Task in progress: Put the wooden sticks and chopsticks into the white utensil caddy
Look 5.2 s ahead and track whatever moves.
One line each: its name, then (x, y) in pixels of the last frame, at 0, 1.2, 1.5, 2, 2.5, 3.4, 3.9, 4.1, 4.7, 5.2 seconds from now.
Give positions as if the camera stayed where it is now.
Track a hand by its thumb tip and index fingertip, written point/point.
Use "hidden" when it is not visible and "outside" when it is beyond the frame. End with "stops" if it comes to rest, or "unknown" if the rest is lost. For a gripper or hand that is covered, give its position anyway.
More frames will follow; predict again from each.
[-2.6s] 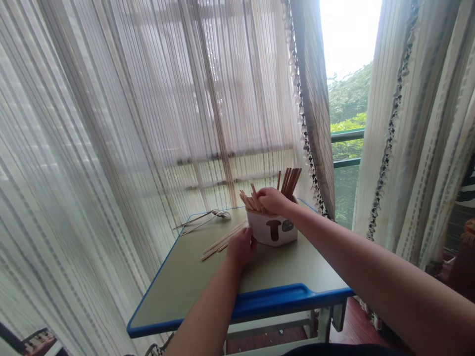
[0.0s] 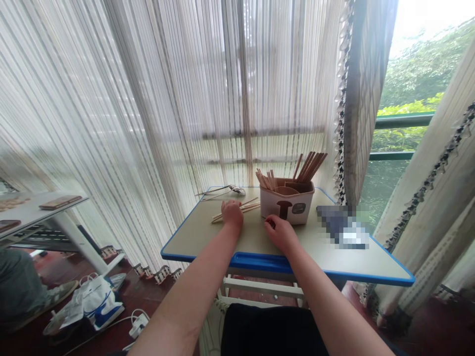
light wooden chopsticks: (239, 207) (263, 213) (262, 213) (244, 211) (248, 211) (253, 206) (251, 207) (251, 208) (253, 211) (254, 212)
left hand: (236, 206)/(241, 204) (257, 212)/(258, 213) (251, 210)/(253, 207) (233, 200)/(229, 192) (236, 201)/(237, 196) (251, 200)/(252, 201) (246, 203)/(251, 205) (243, 202)/(246, 204) (241, 201)/(242, 200) (242, 200)/(242, 200)
right hand: (267, 223)/(264, 224) (277, 209)/(270, 217) (278, 212)/(275, 215) (262, 225)/(261, 226) (263, 229)/(261, 232) (267, 221)/(263, 222) (265, 225)/(261, 225) (268, 219)/(264, 223) (268, 221)/(271, 216) (265, 220)/(265, 224)

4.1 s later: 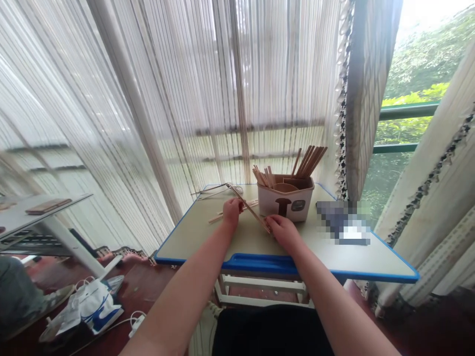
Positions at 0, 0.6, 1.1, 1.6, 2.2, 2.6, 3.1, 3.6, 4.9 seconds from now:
light wooden chopsticks: (249, 208) (251, 210) (252, 211) (263, 196) (281, 160) (280, 164) (273, 179) hidden hidden
left hand: (240, 201)/(244, 203) (238, 200)/(239, 199) (239, 199)/(240, 199) (234, 190)/(250, 198) (238, 192)/(251, 200) (239, 192)/(251, 200) (240, 192)/(252, 200) (239, 209)/(239, 209) (253, 217)/(254, 219)
right hand: (267, 218)/(263, 222) (267, 220)/(270, 215) (264, 220)/(264, 223) (269, 215)/(268, 220) (282, 173)/(282, 173) (278, 178)/(279, 184) (278, 166)/(275, 162) (277, 212)/(276, 212) (268, 222)/(267, 217)

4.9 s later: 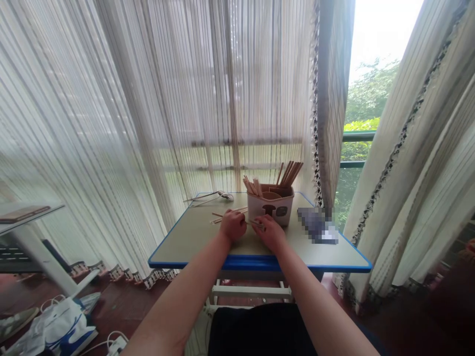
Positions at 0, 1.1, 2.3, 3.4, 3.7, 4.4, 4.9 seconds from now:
light wooden chopsticks: (237, 220) (245, 214) (273, 198) (271, 193) (271, 186) (263, 187) (260, 189)
left hand: (242, 221)/(243, 223) (224, 208)/(226, 201) (228, 209)/(227, 200) (233, 214)/(233, 211) stops
right hand: (255, 224)/(254, 220) (263, 220)/(261, 220) (276, 208)/(276, 206) (271, 188)/(273, 185) (270, 182)/(272, 179) (264, 186)/(264, 185) (261, 190)/(261, 190)

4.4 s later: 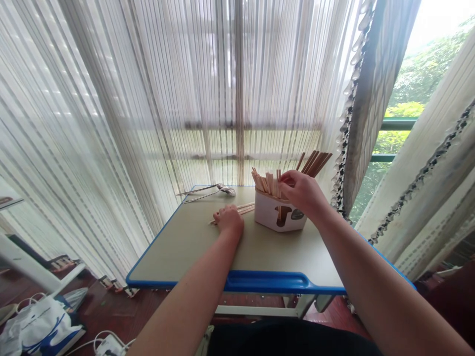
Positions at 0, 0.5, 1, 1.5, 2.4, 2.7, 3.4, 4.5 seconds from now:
left hand: (236, 214)/(236, 211) (236, 214)/(236, 212) (236, 214)/(236, 211) (236, 213)/(236, 211) (237, 213)/(236, 213) (237, 213)/(236, 213) (237, 214)/(236, 213) (226, 214)/(229, 212)
right hand: (282, 184)/(280, 182) (276, 189)/(276, 188) (275, 184)/(278, 184) (272, 185)/(273, 181) (279, 175)/(280, 176) (277, 174)/(279, 174) (272, 185)/(274, 184) (274, 209)/(275, 202)

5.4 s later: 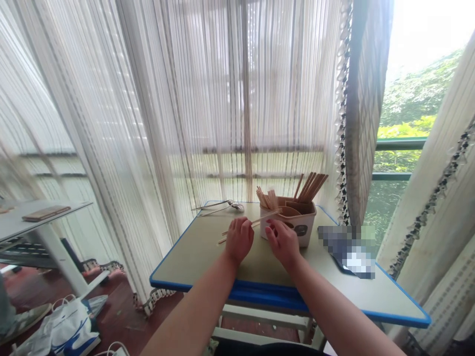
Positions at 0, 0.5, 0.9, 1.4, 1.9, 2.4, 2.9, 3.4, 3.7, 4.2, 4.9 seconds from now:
light wooden chopsticks: (253, 223) (277, 218) (288, 213) (329, 207) (285, 200) hidden hidden hidden hidden hidden hidden
light wooden chopsticks: hidden hidden (240, 232) (240, 232) (240, 232) (240, 232) (237, 222) (263, 222) (279, 217) (290, 213) (296, 214)
left hand: (249, 225)/(251, 223) (262, 230)/(261, 226) (259, 227)/(259, 226) (257, 226)/(254, 222) (249, 229)/(244, 228) (247, 229)/(244, 228) (239, 220)/(240, 217) (256, 228)/(261, 220) (258, 226)/(259, 223) (257, 226)/(260, 223) (263, 229)/(260, 227)
right hand: (268, 226)/(267, 221) (287, 214)/(282, 215) (294, 212)/(290, 209) (338, 210)/(334, 204) (288, 206)/(289, 203) (287, 209)/(286, 207) (282, 222)/(284, 217) (278, 223)/(275, 215) (294, 214)/(290, 211) (312, 209)/(305, 207) (322, 204)/(313, 204)

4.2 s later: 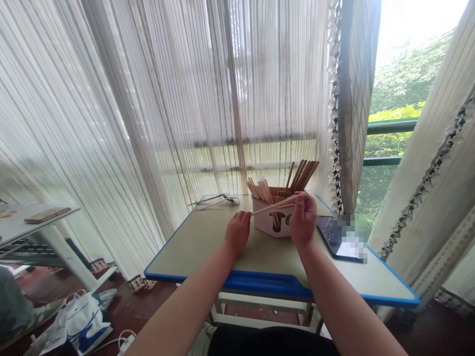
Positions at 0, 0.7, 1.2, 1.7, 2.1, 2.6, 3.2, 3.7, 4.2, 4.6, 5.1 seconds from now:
light wooden chopsticks: (280, 204) (285, 205) (286, 204) (306, 171) (289, 178) (265, 190) hidden hidden hidden hidden hidden
light wooden chopsticks: (240, 216) (240, 216) (240, 216) (240, 216) (240, 216) (240, 216) (237, 223) (217, 214) (219, 220) (224, 220) (229, 193)
left hand: (249, 219)/(252, 215) (254, 221)/(251, 220) (253, 220)/(252, 222) (255, 220)/(253, 222) (248, 220)/(245, 218) (242, 221)/(239, 216) (239, 221)/(239, 222) (224, 208)/(226, 207) (209, 208)/(210, 205) (211, 208)/(217, 209) (211, 209)/(216, 208)
right hand: (300, 198)/(294, 197) (311, 193)/(303, 194) (306, 193)/(298, 193) (312, 160)/(308, 163) (288, 156)/(288, 163) (268, 188)/(268, 184) (254, 213)/(251, 209) (250, 231)/(252, 212) (240, 222)/(241, 221) (237, 231)/(239, 211) (236, 202)/(238, 206)

